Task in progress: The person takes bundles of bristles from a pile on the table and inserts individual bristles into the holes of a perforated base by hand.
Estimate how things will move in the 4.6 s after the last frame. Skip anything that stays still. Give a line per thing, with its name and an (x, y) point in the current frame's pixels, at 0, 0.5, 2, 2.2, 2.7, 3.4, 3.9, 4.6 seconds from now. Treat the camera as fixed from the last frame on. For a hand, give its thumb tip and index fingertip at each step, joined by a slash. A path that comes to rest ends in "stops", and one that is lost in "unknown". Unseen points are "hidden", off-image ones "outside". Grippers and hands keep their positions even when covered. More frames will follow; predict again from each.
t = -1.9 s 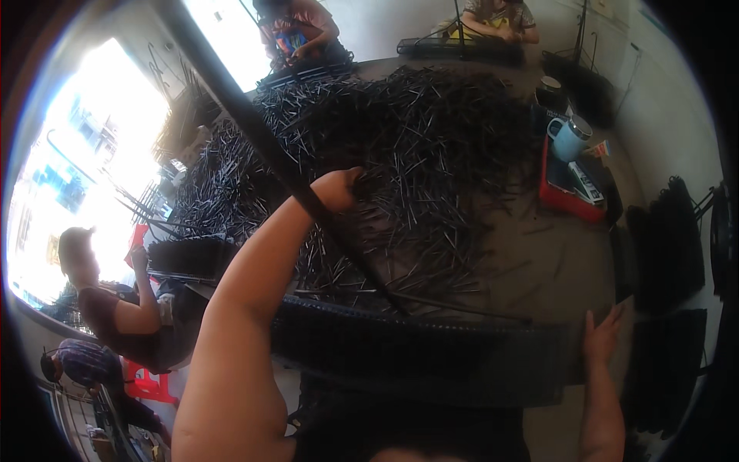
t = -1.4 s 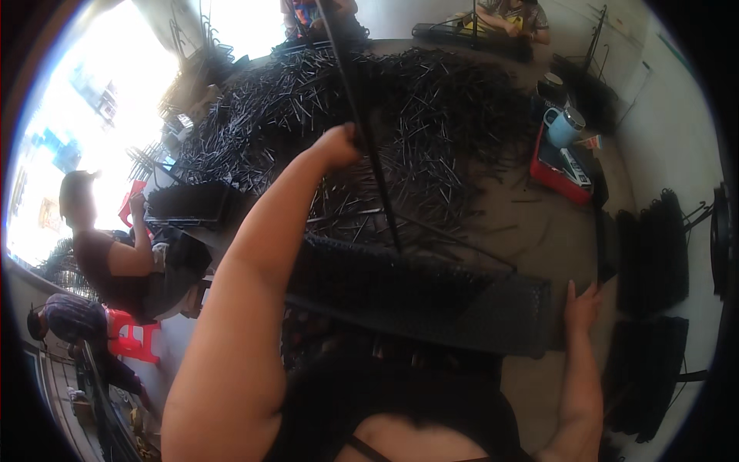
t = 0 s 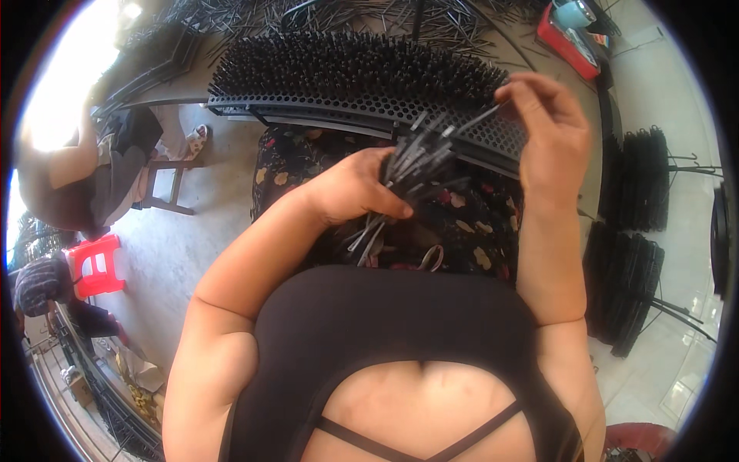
bundle of black bristles: (406, 173) (322, 149) (360, 137) (359, 139) (363, 136) (381, 146) (372, 145) (383, 150)
single black bristle: (476, 119) (427, 83) hidden hidden hidden hidden hidden hidden
single black bristle: hidden (359, 129) (396, 117) (395, 117) (401, 119) (414, 137) (412, 134) (461, 97)
left hand: (409, 213)/(425, 180) (344, 174)/(342, 153) (388, 164)/(376, 140) (387, 166)/(377, 141) (392, 166)/(388, 145) (401, 176)/(397, 149) (398, 178)/(397, 153) (405, 181)/(401, 159)
right hand: (497, 91)/(499, 86) (432, 78)/(439, 74) (442, 84)/(460, 71) (439, 87)/(447, 79) (432, 96)/(429, 84) (483, 85)/(503, 71) (430, 117)/(434, 107) (475, 92)/(484, 86)

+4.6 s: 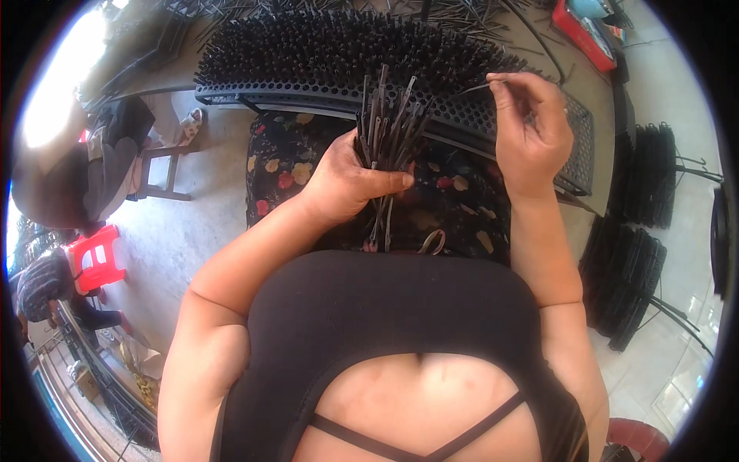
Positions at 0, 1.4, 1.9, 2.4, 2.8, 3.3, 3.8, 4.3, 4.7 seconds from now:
bundle of black bristles: (388, 143) (389, 145) (389, 143) (387, 140) (395, 146) (394, 143) (407, 149) stops
left hand: (411, 179)/(407, 154) (413, 181)/(411, 161) (412, 178)/(408, 158) (414, 177)/(411, 155) (418, 179)/(414, 158) (420, 180)/(417, 157) (428, 187)/(422, 164) (425, 186)/(423, 159) (425, 183)/(421, 159)
right hand: (493, 84)/(504, 78) (524, 87)/(537, 74) (491, 89)/(503, 80) (446, 129)/(451, 115) (526, 94)/(547, 86) (470, 121)/(476, 103) (541, 105)/(552, 96) (539, 107)/(556, 98) (534, 108)/(549, 101)

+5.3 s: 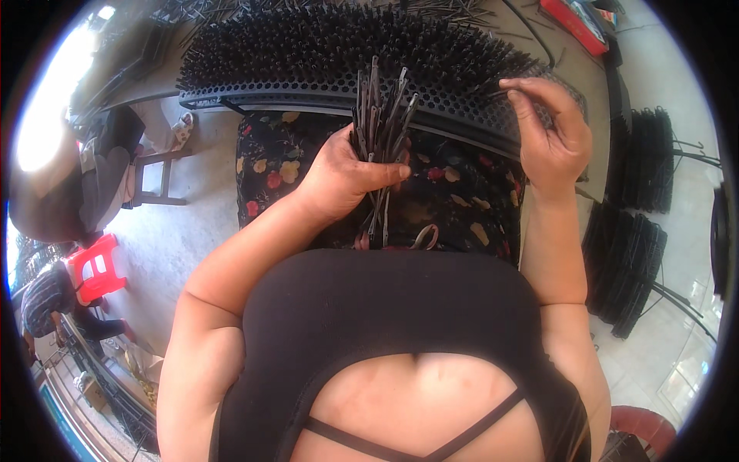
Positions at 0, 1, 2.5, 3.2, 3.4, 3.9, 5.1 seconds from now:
bundle of black bristles: (381, 136) (368, 200) (368, 174) (366, 191) (353, 175) (322, 155) (303, 159)
single black bristle: hidden hidden hidden (368, 138) (377, 82) hidden hidden
left hand: (408, 171)/(402, 146) (389, 249)/(409, 211) (389, 205)/(369, 160) (377, 236)/(380, 181) (373, 212)/(368, 166) (346, 177)/(339, 140) (318, 162)/(328, 134)
right hand: (514, 94)/(521, 82) (348, 188)/(351, 122) (410, 129)/(384, 135) (373, 124)/(369, 97) (379, 75)/(389, 48) (362, 68)/(347, 59) (355, 236)/(344, 214)

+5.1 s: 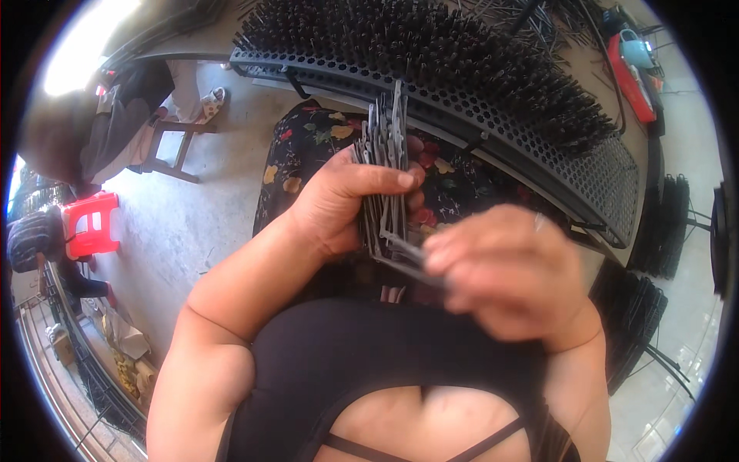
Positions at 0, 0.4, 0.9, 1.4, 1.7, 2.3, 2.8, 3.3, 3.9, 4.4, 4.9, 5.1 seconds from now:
bundle of black bristles: (385, 167) (416, 196) (415, 194) (404, 193) (409, 190) (410, 187) (410, 187) (413, 187) (413, 181) (414, 186) (415, 191) (426, 213)
small bunch of black bristles: (413, 261) (443, 225) (442, 193) (483, 179) (550, 97) (518, 102) (512, 98) (482, 79) hidden hidden hidden hidden
left hand: (407, 177)/(418, 146) (439, 220)/(437, 178) (442, 226)/(430, 175) (432, 234)/(426, 181) (432, 227)/(424, 180) (436, 222)/(423, 175) (437, 221)/(423, 177) (438, 222)/(425, 177) (438, 220)/(427, 174) (438, 227)/(428, 179) (438, 233)/(429, 188) (452, 257)/(457, 202)
right hand: (466, 286)/(464, 259) (453, 173)/(448, 164) (452, 192)/(450, 164) (520, 155)/(528, 133) (577, 109)/(608, 97) (542, 108)/(558, 94) (541, 101)/(551, 89) (500, 82)/(503, 70) (502, 82)/(504, 68) (514, 85)/(514, 67) (498, 115)/(505, 91) (436, 205)/(438, 133)

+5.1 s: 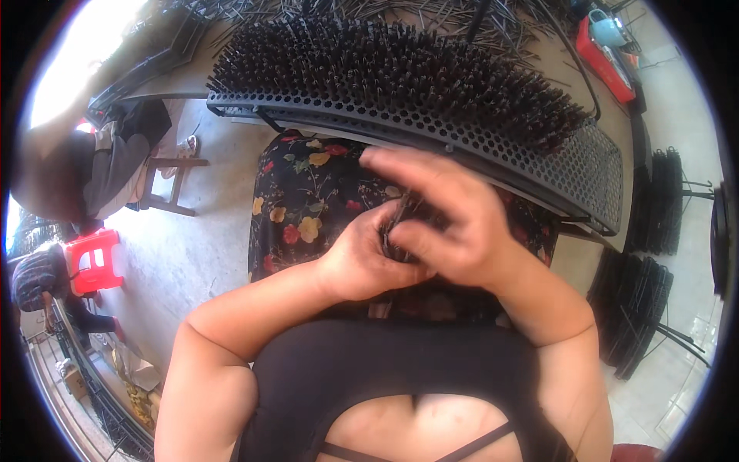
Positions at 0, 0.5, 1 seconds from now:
bundle of black bristles: (398, 231) (409, 235) (395, 200)
left hand: (428, 270)/(427, 217) (422, 275)/(431, 241) (417, 231)/(417, 207)
right hand: (397, 226)/(389, 158) (395, 235)/(406, 196) (426, 203)/(430, 169)

